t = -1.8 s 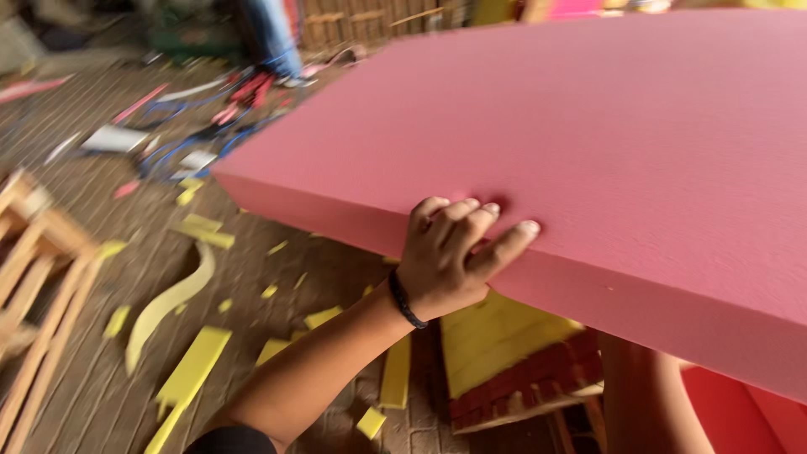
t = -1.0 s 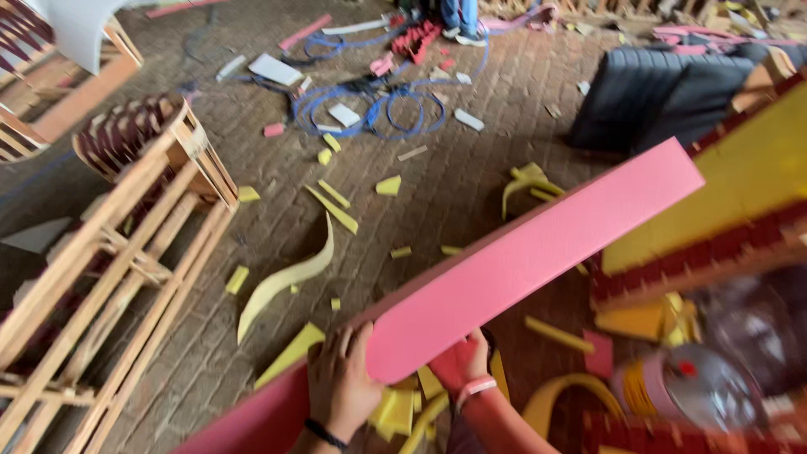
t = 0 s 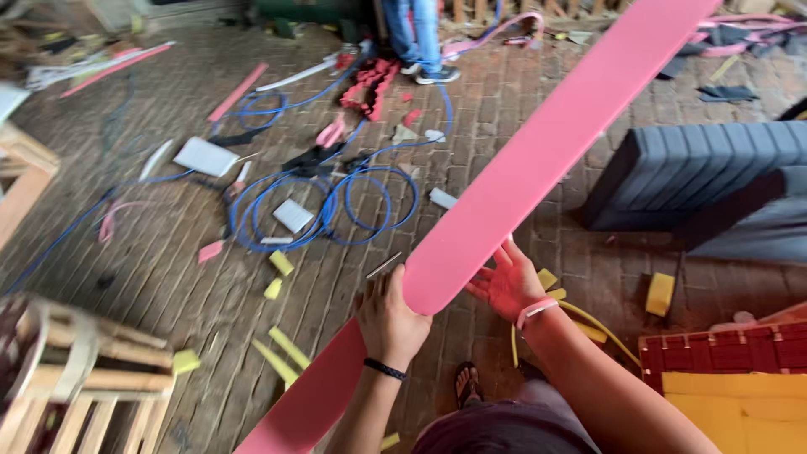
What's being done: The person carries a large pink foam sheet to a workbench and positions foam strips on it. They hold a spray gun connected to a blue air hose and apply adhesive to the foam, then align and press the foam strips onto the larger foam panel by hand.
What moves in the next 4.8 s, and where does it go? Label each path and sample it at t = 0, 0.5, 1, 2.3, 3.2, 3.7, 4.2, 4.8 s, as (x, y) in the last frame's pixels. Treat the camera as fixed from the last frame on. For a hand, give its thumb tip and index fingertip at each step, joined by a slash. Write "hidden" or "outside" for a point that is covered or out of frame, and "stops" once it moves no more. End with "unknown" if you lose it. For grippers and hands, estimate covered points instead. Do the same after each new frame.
large pink foam sheet: (485, 221) (564, 75) outside outside outside outside outside outside
left hand: (422, 296)/(404, 266) (510, 80)/(510, 50) outside outside outside outside outside outside
right hand: (507, 232)/(472, 236) (583, 64)/(550, 72) outside outside outside outside outside outside

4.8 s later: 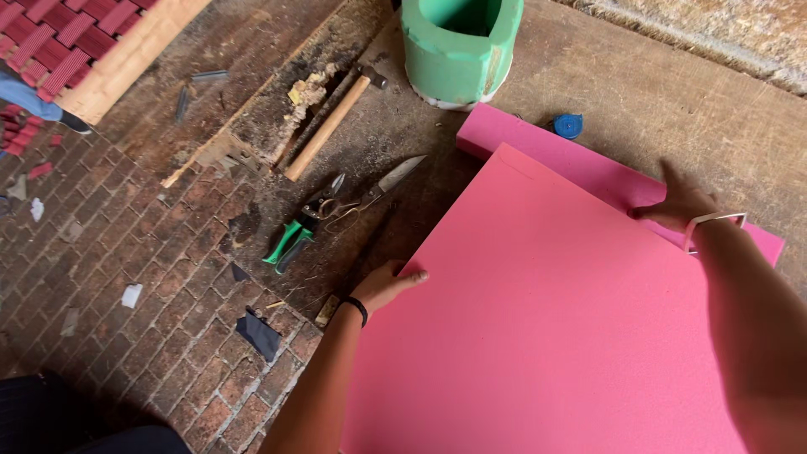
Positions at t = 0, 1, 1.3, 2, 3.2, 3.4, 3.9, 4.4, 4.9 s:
large pink foam sheet: (580, 359) outside stops
pink foam strip: (612, 180) (488, 380) (473, 388) (509, 414) (514, 423) (528, 388) (519, 352) (517, 331) hidden
left hand: (428, 278)/(410, 270) (306, 294)/(319, 287) (309, 324)/(313, 314) (329, 330)/(332, 320) (312, 323)/(330, 314) (330, 331)/(336, 315) (329, 326)/(331, 307) (255, 435)/(257, 414) outside
right hand: (625, 218)/(667, 156) outside/(540, 394) outside/(509, 417) outside/(525, 426) outside/(518, 453) outside/(539, 441) outside/(531, 404) (471, 452)/(505, 388) outside

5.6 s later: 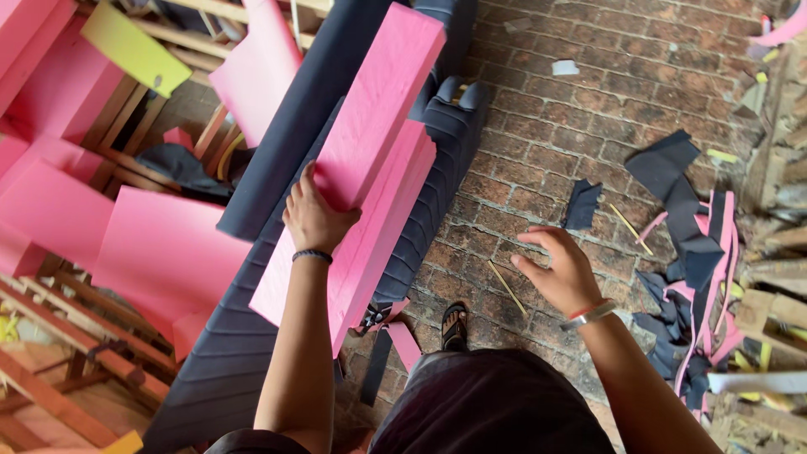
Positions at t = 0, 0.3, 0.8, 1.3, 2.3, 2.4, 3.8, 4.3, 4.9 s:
pink foam strip: (353, 149) (558, 231) outside outside outside outside hidden hidden hidden
left hand: (360, 214)/(312, 162) (517, 257)/(529, 203) outside outside outside outside outside (300, 426)/(297, 410) (610, 180)/(613, 187)
right hand: (515, 260)/(523, 238) (596, 329)/(622, 300) outside outside outside outside outside (578, 374)/(585, 357) (676, 243)/(684, 231)

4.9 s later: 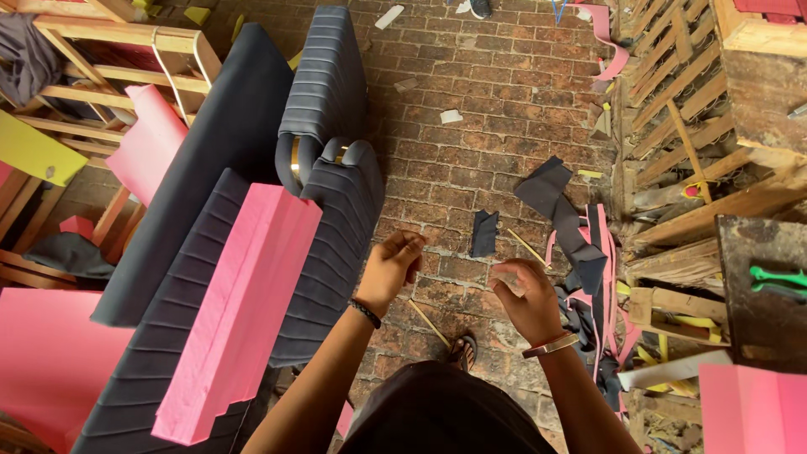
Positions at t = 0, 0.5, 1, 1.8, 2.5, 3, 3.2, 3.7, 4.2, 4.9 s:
left hand: (418, 239)/(426, 243) (406, 176)/(414, 184) (382, 117)/(388, 122) (387, 96)/(391, 101) outside outside outside outside outside outside
right hand: (493, 283)/(498, 271) (492, 225)/(495, 216) (441, 159)/(444, 151) (444, 149)/(447, 145) (480, 18)/(480, 14) outside outside outside outside outside

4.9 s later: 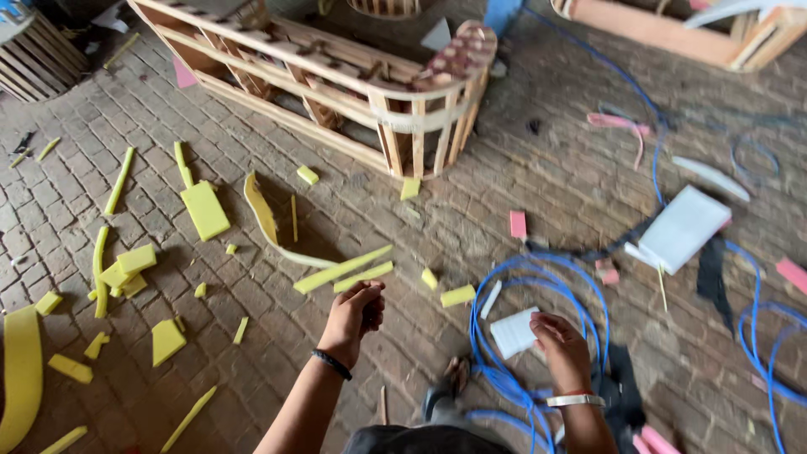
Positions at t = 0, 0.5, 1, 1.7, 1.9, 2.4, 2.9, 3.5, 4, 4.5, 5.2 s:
left hand: (376, 286)/(381, 287) (396, 153)/(400, 153) (472, 50)/(474, 52) outside outside outside outside outside outside outside outside
right hand: (535, 325)/(536, 315) (540, 166)/(536, 161) (573, 71)/(569, 71) outside outside outside outside outside outside outside outside

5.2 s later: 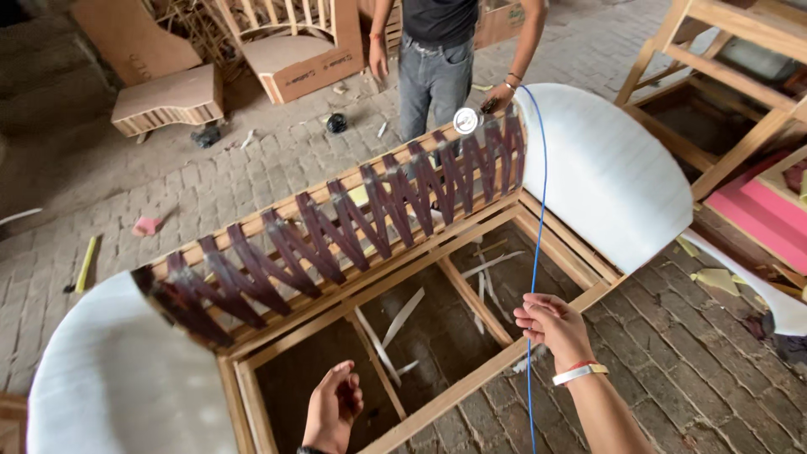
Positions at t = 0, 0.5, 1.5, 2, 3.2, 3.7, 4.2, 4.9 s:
metal spray gun: (474, 117) (474, 117) (474, 117) (539, 81) outside hidden hidden hidden
blue air hose: (535, 271) (535, 271) (535, 271) (526, 249) hidden hidden hidden hidden
left hand: (344, 367)/(351, 365) (349, 347)/(355, 348) (376, 339)/(379, 340) (394, 363)/(399, 360) outside unknown
right hand: (531, 305)/(527, 299) (557, 208)/(552, 207) (564, 131)/(574, 110) (538, 97)/(530, 74) unknown

